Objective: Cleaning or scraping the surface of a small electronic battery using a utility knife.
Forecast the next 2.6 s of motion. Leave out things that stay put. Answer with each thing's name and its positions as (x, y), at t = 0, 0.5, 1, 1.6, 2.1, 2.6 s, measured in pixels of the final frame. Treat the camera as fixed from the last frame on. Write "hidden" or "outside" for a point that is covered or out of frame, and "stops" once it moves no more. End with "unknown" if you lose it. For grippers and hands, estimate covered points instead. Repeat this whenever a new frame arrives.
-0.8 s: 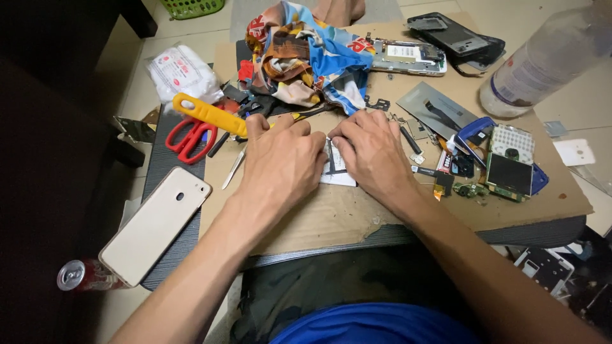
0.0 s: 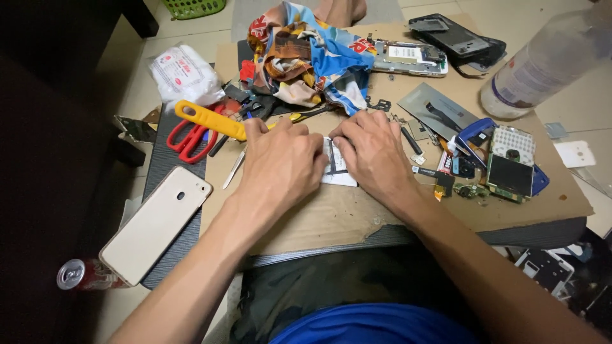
yellow utility knife: (219, 122) (217, 132) stops

